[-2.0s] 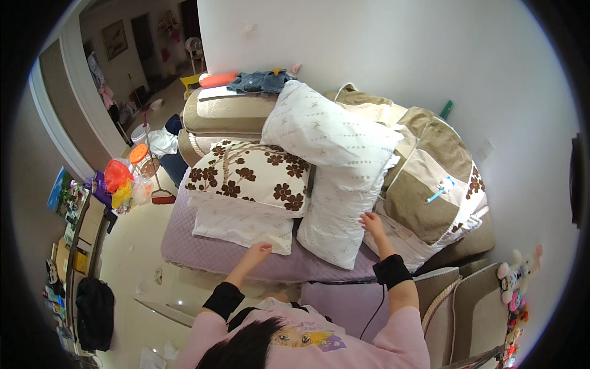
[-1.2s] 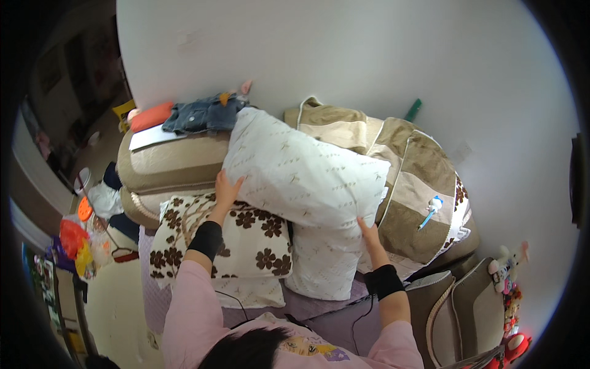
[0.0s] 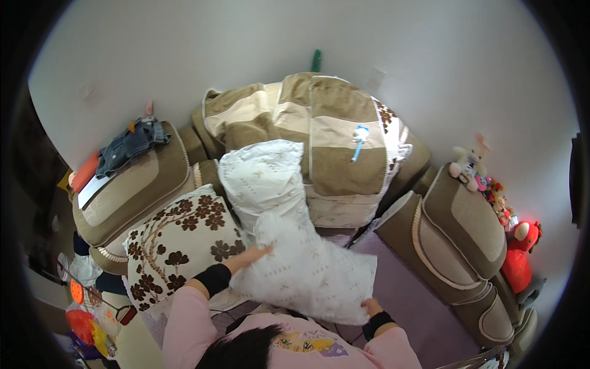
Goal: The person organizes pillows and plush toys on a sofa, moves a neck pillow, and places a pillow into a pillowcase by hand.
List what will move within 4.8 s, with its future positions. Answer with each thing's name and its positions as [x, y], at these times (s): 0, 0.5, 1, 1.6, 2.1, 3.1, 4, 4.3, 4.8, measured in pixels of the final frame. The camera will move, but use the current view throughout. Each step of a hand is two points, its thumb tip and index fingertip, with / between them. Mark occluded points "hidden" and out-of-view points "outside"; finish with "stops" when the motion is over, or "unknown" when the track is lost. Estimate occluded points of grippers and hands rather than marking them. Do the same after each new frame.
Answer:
white patterned pillow: [309, 272] [393, 310] [404, 301] [410, 309] stops
white patterned pillow: [265, 183] [265, 183] [265, 183] [265, 183] [284, 205] [304, 222] [393, 243] [399, 269] [379, 289]
left hand: [287, 247]/[282, 248] [374, 280]/[359, 283] [362, 291]/[360, 282] [309, 270]/[301, 260] [292, 198]/[282, 178] [297, 238]/[298, 226] [395, 190]/[394, 193] [430, 246]/[422, 248] [430, 289]/[422, 287]
right hand: [374, 313]/[375, 309] [402, 362]/[402, 360] [401, 332]/[405, 328] [395, 308]/[392, 306] [375, 284]/[372, 282] [340, 214]/[342, 213] [457, 260]/[453, 260] [446, 286]/[446, 279] [418, 304]/[418, 297]

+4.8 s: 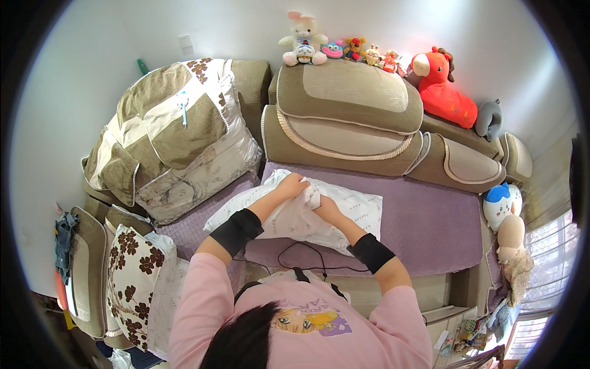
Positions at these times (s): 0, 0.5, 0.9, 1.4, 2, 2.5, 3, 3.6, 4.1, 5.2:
white patterned pillow: [281, 214] [270, 228] [270, 231] [271, 225] [401, 170] [492, 224] [427, 246] stops
left hand: [308, 184]/[301, 187] [298, 252]/[297, 221] [290, 243]/[287, 238] [288, 213]/[287, 208] [381, 184]/[382, 163] [367, 212]/[369, 204] [355, 230]/[355, 225] [330, 237]/[330, 232] [295, 251]/[296, 245] [205, 240]/[204, 237]
right hand: [311, 204]/[308, 198] [305, 218]/[305, 219] [300, 228]/[301, 217] [306, 223]/[302, 209] [451, 184]/[461, 175] [489, 227]/[495, 226] [408, 254]/[409, 250] [389, 259]/[391, 255] [415, 299]/[414, 295] [246, 167]/[244, 167]

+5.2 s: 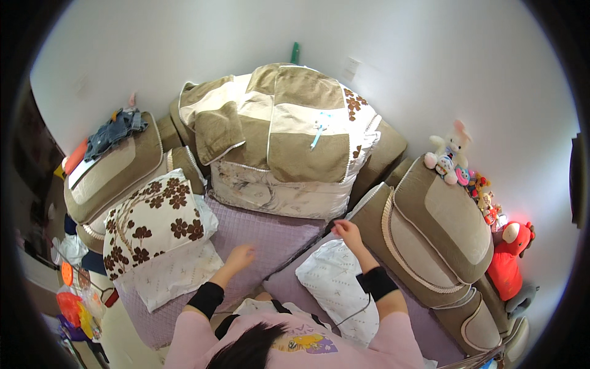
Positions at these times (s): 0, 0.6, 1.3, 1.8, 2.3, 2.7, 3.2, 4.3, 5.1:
blue and white plush on a stick: [320, 128] [324, 129] [336, 180] [379, 271] [443, 261] [485, 213] [475, 192] [483, 175] [478, 171]
left hand: [253, 255]/[253, 250] [243, 226]/[244, 224] [309, 203]/[312, 204] [358, 281]/[359, 282] [420, 273]/[421, 268] [453, 236]/[457, 228] [437, 216]/[437, 205] stops
right hand: [336, 226]/[334, 223] [305, 154]/[312, 154] [324, 213]/[320, 213] [347, 291]/[345, 286] [413, 278]/[414, 275] [461, 229]/[461, 226] [456, 205]/[455, 204] [466, 189]/[467, 189] [453, 209]/[459, 207]

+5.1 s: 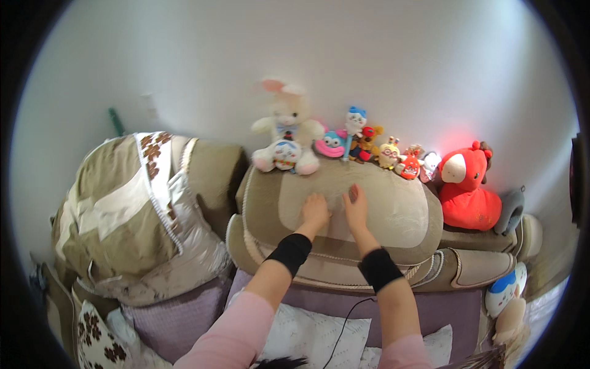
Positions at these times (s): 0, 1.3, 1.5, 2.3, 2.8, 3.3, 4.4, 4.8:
olive and beige striped pillowcase: [120, 208] [120, 208] [120, 208] [121, 206] [95, 233] [131, 303] outside [298, 335]
left hand: [329, 214]/[321, 202] [154, 344]/[154, 341] [141, 322]/[141, 317] [138, 260]/[138, 259] [145, 302]/[145, 296] [160, 305]/[143, 289] [196, 342]/[190, 339] [219, 324]/[211, 320]
right hand: [343, 197]/[354, 187] [109, 243]/[113, 238] [52, 225]/[55, 216] [160, 258]/[169, 259] [159, 298]/[159, 284] [228, 367]/[220, 359] [361, 358]/[364, 354] [395, 344]/[397, 335]

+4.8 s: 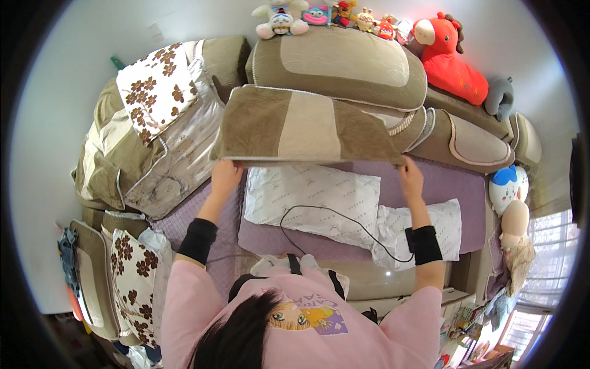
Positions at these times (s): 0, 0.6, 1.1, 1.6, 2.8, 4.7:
white patterned pillow: [312, 203] [312, 203] [312, 203] [295, 203] [214, 165] [338, 193]
olive and beige striped pillowcase: [309, 129] [316, 185] [316, 185] [318, 185] [319, 177] [319, 177]
left hand: [242, 166]/[235, 166] [266, 214]/[256, 207] [269, 204]/[259, 206] [272, 215]/[268, 210] [215, 153]/[214, 145] [272, 127]/[273, 128]
right hand: [402, 166]/[402, 158] [369, 233]/[374, 232] [350, 215]/[353, 220] [341, 208]/[343, 214] [308, 152]/[313, 141] [416, 175]/[414, 167]

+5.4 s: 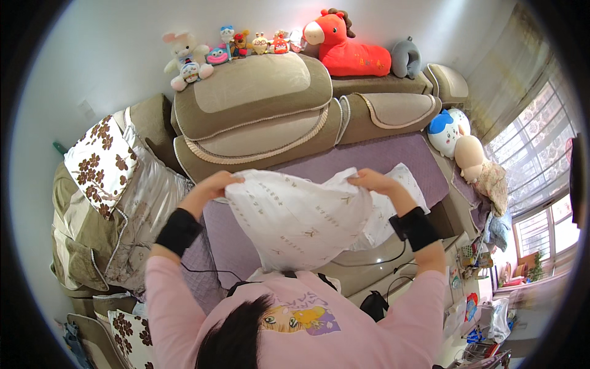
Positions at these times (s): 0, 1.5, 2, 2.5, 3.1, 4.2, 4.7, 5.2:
white patterned pillow: [295, 217] [302, 244] [294, 246] [298, 243] [296, 252] [292, 226] [289, 231] [289, 238]
olive and beige striped pillowcase: [263, 195] [263, 195] [263, 195] [263, 195] [263, 195] [264, 185] [280, 159] [282, 183]
left hand: [246, 180]/[248, 185] [293, 220]/[292, 217] [286, 229]/[283, 215] [283, 252]/[283, 241] [275, 231]/[274, 227] [248, 166]/[246, 167] [279, 155]/[280, 141] [296, 212]/[299, 196]
right hand: [350, 185]/[352, 190] [306, 225]/[303, 218] [299, 240]/[298, 228] [313, 244]/[306, 214] [319, 252]/[311, 241] [314, 220]/[312, 213] [302, 224]/[299, 202] [297, 226]/[296, 212]

